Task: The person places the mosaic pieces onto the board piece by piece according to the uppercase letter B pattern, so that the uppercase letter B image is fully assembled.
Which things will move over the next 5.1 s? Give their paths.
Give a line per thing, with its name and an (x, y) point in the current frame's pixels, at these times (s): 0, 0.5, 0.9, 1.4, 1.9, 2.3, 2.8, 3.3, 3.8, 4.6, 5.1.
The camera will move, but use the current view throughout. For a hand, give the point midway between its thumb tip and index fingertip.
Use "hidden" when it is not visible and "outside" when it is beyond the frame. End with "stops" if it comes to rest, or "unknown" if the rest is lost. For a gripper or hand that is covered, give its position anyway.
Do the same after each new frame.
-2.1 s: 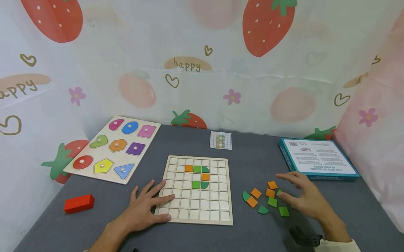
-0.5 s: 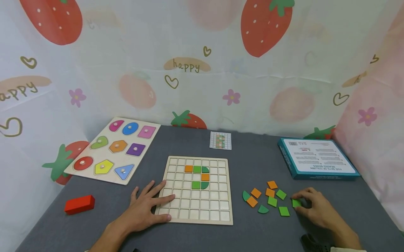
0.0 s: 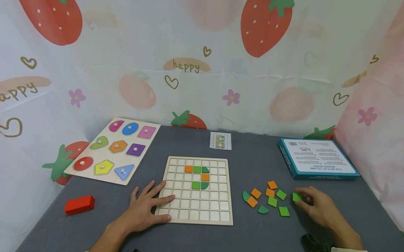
green square tile: (297, 197) (297, 189) (294, 184) (287, 177) (273, 170) (257, 163) (237, 159) (218, 159) (203, 161) (191, 168) (189, 172)
right hand: (285, 192) (284, 185) (282, 181) (276, 174) (263, 168) (249, 163) (230, 159) (212, 158) (200, 160) (188, 164) (186, 168)

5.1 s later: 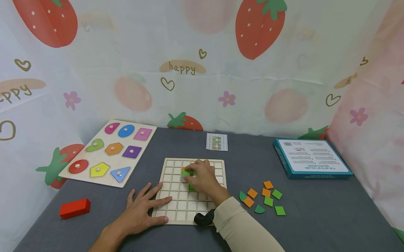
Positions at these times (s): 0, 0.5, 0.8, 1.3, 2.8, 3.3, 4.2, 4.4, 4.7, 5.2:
right hand: (183, 169) (182, 171) (182, 172) (182, 173) (228, 164) (248, 164) (261, 171) (260, 175) stops

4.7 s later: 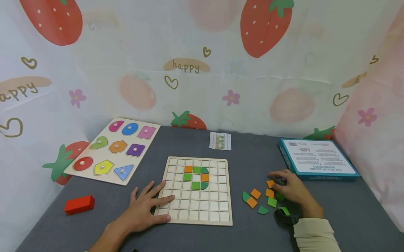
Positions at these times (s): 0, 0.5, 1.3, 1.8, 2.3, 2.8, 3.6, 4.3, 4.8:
orange square tile: (270, 184) (269, 182) (273, 169) (267, 166) (249, 165) (230, 164) (204, 170) (191, 177) (188, 180)
right hand: (263, 176) (262, 178) (266, 167) (261, 164) (244, 164) (226, 163) (202, 168) (189, 173) (187, 176)

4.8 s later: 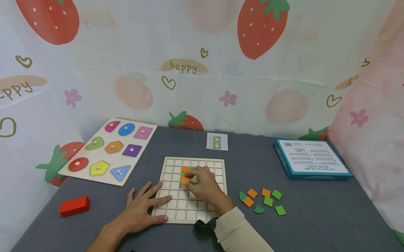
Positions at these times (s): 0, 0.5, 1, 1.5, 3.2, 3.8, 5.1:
right hand: (184, 176) (183, 179) (183, 180) (186, 175) (251, 172) (265, 178) (270, 187)

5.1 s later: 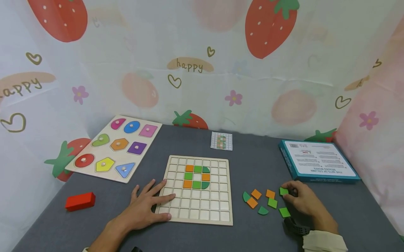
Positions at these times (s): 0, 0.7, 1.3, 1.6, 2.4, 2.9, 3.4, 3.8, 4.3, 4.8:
green square tile: (284, 191) (285, 181) (281, 178) (273, 176) (241, 171) (222, 173) (209, 175) (198, 179) (191, 185) (188, 189)
right hand: (274, 188) (275, 178) (271, 175) (264, 174) (234, 170) (217, 171) (206, 173) (195, 177) (187, 181) (185, 185)

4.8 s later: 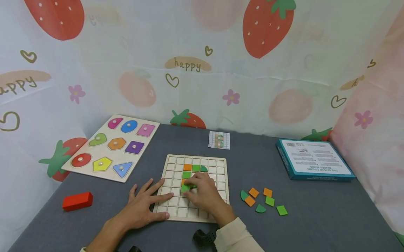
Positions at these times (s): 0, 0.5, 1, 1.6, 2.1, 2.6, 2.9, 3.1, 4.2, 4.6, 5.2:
orange square tile: (254, 193) (254, 193) (254, 193) (254, 193) (254, 193) (254, 193) (254, 193) (254, 193) (257, 192) (258, 188) (254, 180)
right hand: (183, 184) (183, 184) (192, 178) (215, 176) (242, 174) (249, 176) (248, 181) (247, 184) (249, 188) (249, 184) (245, 178)

